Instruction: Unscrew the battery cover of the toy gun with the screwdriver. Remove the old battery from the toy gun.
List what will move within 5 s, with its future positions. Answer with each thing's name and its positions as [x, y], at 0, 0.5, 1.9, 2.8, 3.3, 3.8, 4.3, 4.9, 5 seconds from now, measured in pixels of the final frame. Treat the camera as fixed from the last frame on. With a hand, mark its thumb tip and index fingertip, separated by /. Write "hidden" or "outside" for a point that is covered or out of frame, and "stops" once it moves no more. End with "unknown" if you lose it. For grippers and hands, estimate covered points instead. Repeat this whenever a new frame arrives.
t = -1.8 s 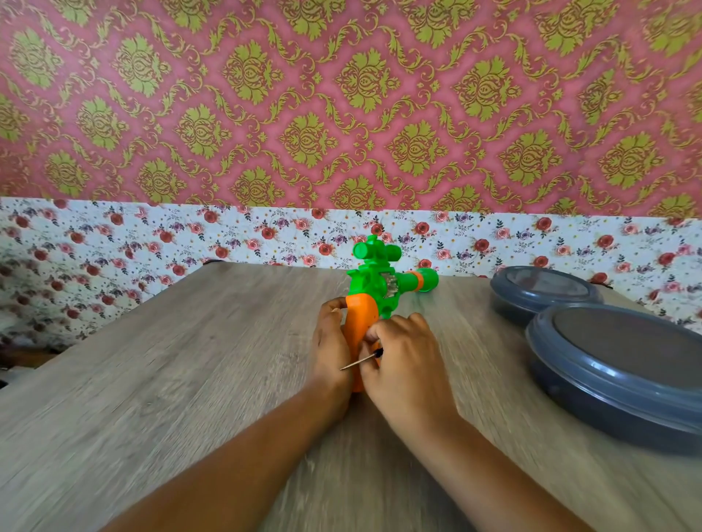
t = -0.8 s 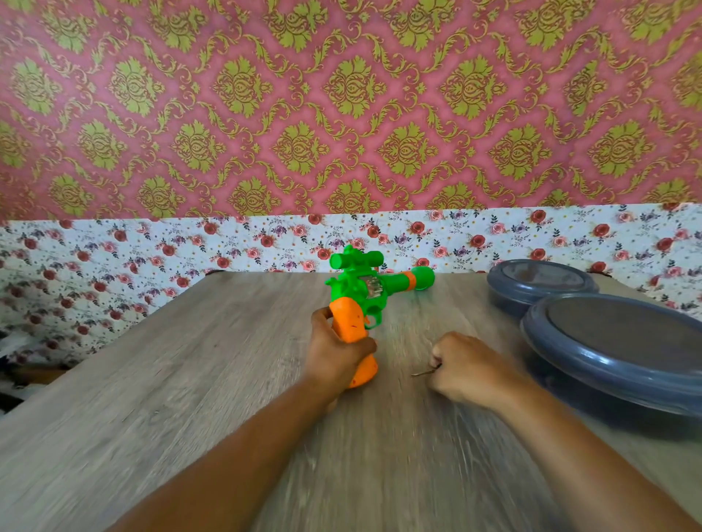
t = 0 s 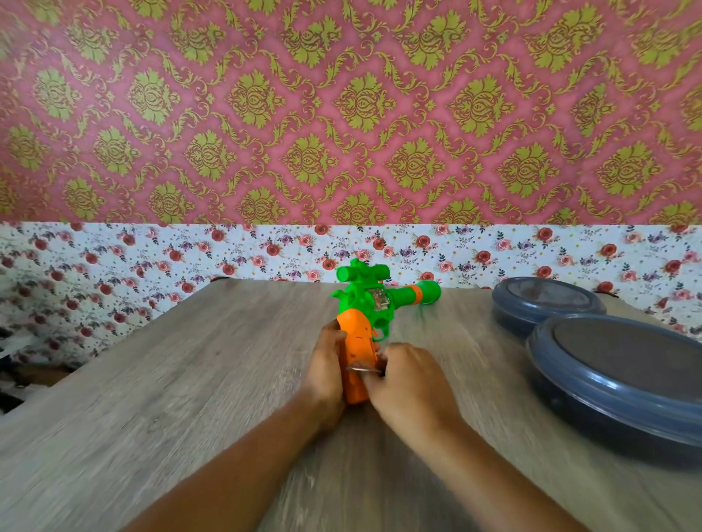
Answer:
green and orange toy gun: [366, 305] [369, 305] [356, 310] [358, 307] [352, 304] [355, 305] [362, 307] stops
small black-handled screwdriver: [372, 370] [402, 342] [388, 319] [386, 305] [369, 297] [392, 300] [382, 349] [377, 338] [381, 336]
orange battery cover: [361, 353] [371, 358] hidden hidden [436, 384] stops
left hand: [345, 331]/[371, 327] [344, 325]/[377, 336] [346, 327]/[358, 329] [350, 328]/[360, 326] [347, 327]/[357, 323] [346, 327]/[353, 318] [346, 329]/[354, 321] [351, 330]/[359, 323] [351, 330]/[360, 322]
right hand: [358, 351]/[371, 363] [358, 352]/[399, 359] [378, 320]/[367, 322] [376, 301]/[370, 318] [356, 292]/[361, 308] [382, 296]/[375, 309] [377, 349]/[363, 338] [383, 346]/[362, 329] [383, 341]/[364, 326]

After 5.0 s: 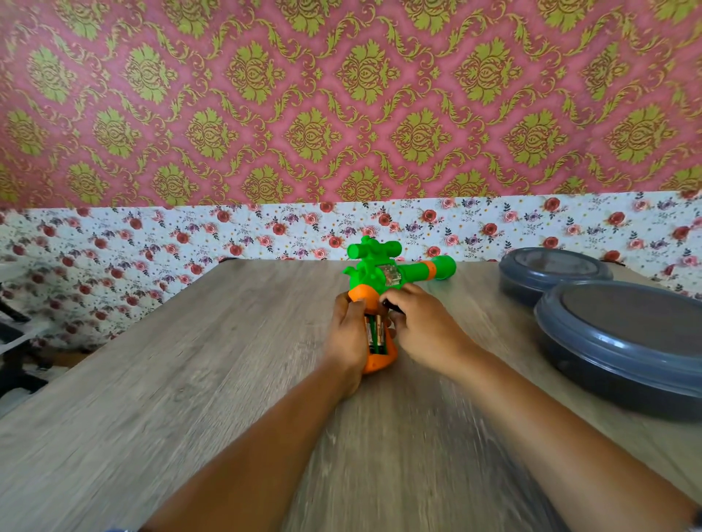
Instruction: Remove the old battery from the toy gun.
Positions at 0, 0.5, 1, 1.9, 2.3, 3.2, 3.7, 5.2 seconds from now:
small black-handled screwdriver: [392, 307] [413, 307] [483, 313] [482, 300] [411, 300] [387, 285] [387, 283] [511, 338]
AA battery: [381, 331] [388, 331] [458, 349] [464, 361] stops
AA battery: [373, 332] [372, 333] [370, 333] [369, 332] [371, 333] [372, 335] [373, 332] [478, 367]
right hand: [394, 311]/[375, 298] [390, 317]/[396, 309] [470, 344]/[462, 336] [463, 306]/[477, 321] [405, 295]/[396, 299] [387, 261]/[380, 284] [383, 257]/[381, 277] [487, 363]/[493, 359]

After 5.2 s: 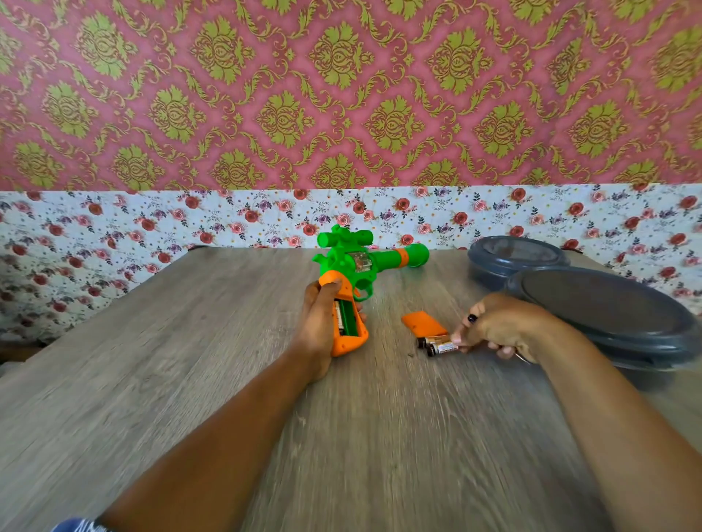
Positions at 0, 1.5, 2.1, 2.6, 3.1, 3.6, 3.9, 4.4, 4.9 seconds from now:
green and orange toy gun: [349, 268] [346, 264] [350, 267] [351, 267] [350, 270] [336, 276] [335, 277] [337, 281] [337, 283]
small black-handled screwdriver: [475, 320] [374, 275] [406, 273] [402, 292] [469, 331] [471, 335] [429, 329] [377, 372] [366, 381]
AA battery: [339, 319] [348, 316] [349, 318] [374, 315] [444, 353] [446, 353] [448, 352] stops
left hand: [335, 280]/[343, 288] [338, 276]/[350, 284] [349, 294]/[342, 283] [333, 273]/[346, 289] [351, 279]/[336, 282] [333, 287]/[311, 286] [331, 294]/[316, 295] [327, 301]/[302, 290] [328, 304]/[303, 293]
right hand: [453, 345]/[459, 341] [368, 259]/[358, 279] [391, 269]/[379, 283] [388, 318]/[380, 304] [462, 352]/[453, 348] [461, 356]/[459, 355] [420, 336]/[402, 337] [360, 386]/[364, 362] [348, 383]/[366, 376]

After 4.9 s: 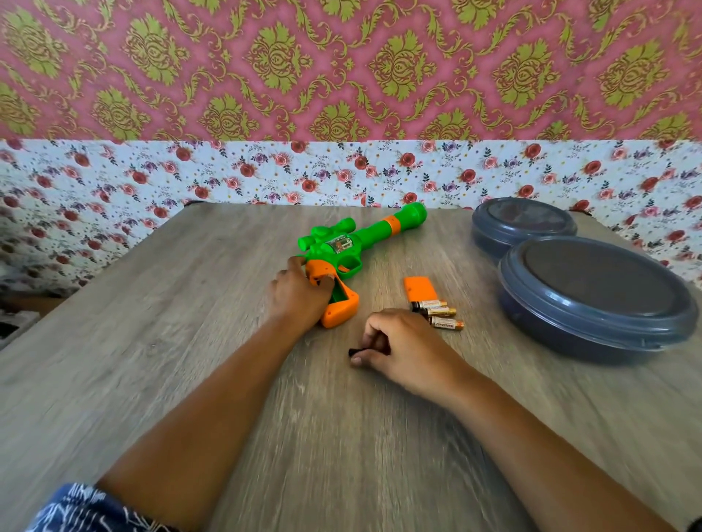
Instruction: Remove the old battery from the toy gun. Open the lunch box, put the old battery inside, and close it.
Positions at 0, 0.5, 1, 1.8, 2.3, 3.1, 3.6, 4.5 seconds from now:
small black-handled screwdriver: [362, 352] [411, 339] stops
small round translucent lunch box: [516, 236] [516, 236] [525, 241] [471, 263] [460, 264] [458, 259] [469, 251] [477, 258]
small round gray lid: [524, 216] [524, 216] [531, 216] [478, 235] [471, 239] [478, 229] [484, 216] [514, 215]
large round gray lunch box: [596, 293] [602, 292] [665, 290] stops
left hand: [327, 272]/[301, 259] [385, 258]/[364, 232] [517, 249]/[514, 209] [438, 267]/[451, 235] [446, 276]/[430, 226] [446, 275]/[421, 233] [453, 275]/[423, 228] [418, 291]/[425, 280]
right hand: [345, 355]/[362, 349] [495, 271]/[528, 251] [567, 270]/[599, 253] [503, 253]/[516, 232] [443, 269]/[461, 237] [445, 242]/[461, 231] [494, 227]/[491, 207] [446, 311]/[444, 308]

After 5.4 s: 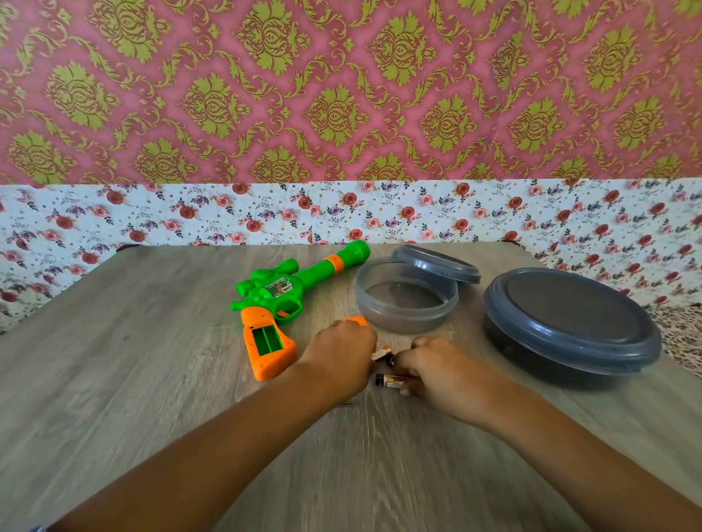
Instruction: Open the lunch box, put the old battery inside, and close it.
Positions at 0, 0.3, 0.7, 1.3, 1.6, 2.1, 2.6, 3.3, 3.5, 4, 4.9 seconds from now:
AA battery: [380, 353] [379, 354] [390, 271] [390, 291] [389, 301] [389, 301] hidden hidden hidden hidden hidden
AA battery: [396, 361] [402, 364] [418, 276] [406, 297] [400, 306] hidden hidden hidden hidden hidden hidden
AA battery: [392, 381] [399, 382] [411, 286] [412, 301] [412, 308] hidden hidden hidden hidden hidden hidden
small round gray lid: [437, 263] [437, 263] [437, 263] [437, 263] [428, 245] [427, 252] [408, 266] [408, 271] [407, 273] [408, 272] [401, 276]
left hand: [372, 354]/[368, 343] [375, 353]/[372, 342] [390, 273]/[379, 255] [380, 288]/[375, 273] [392, 285]/[376, 265] [401, 295]/[372, 288] [394, 305]/[368, 284] [396, 312]/[352, 258] [399, 323]/[355, 266] [381, 319]/[369, 269] [384, 311]/[371, 266]
right hand: [393, 380]/[388, 370] [404, 378]/[402, 382] [420, 288]/[420, 289] [400, 289]/[403, 285] [419, 249]/[419, 256] [428, 271]/[431, 251] [412, 328]/[412, 296] [424, 271]/[456, 257] [421, 273]/[449, 261] [397, 275]/[421, 252] [390, 258]/[385, 245]

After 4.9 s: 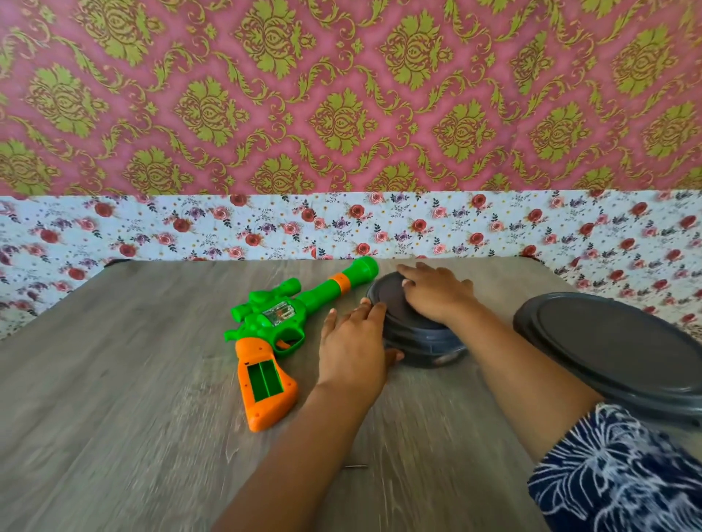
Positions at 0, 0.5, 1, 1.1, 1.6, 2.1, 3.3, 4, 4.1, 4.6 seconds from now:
small round translucent lunch box: [422, 337] [420, 337] [427, 337] [426, 337] [426, 334] [424, 339] [432, 330] [479, 282] [480, 282] [486, 287]
small round gray lid: [420, 303] [420, 303] [424, 304] [423, 303] [426, 301] [425, 307] [433, 299] [482, 257] [483, 258] [488, 263]
large round gray lunch box: [614, 353] [614, 353] [614, 353] [614, 353] [614, 353] [614, 353] [614, 353] [614, 353] [614, 353] [615, 369]
left hand: [401, 342]/[385, 290] [421, 346]/[384, 288] [429, 344]/[385, 293] [429, 344]/[385, 294] [392, 289]/[371, 310] [386, 280]/[373, 304] [408, 335]/[387, 299] [472, 285]/[451, 258] [473, 291]/[453, 266] [504, 328]/[479, 327]
right hand: [405, 279]/[398, 262] [404, 276]/[406, 264] [394, 275]/[406, 268] [396, 275]/[407, 268] [435, 269]/[439, 282] [432, 265]/[443, 279] [451, 351]/[455, 328] [528, 285]/[514, 279] [525, 290]/[513, 284] [527, 298]/[518, 292]

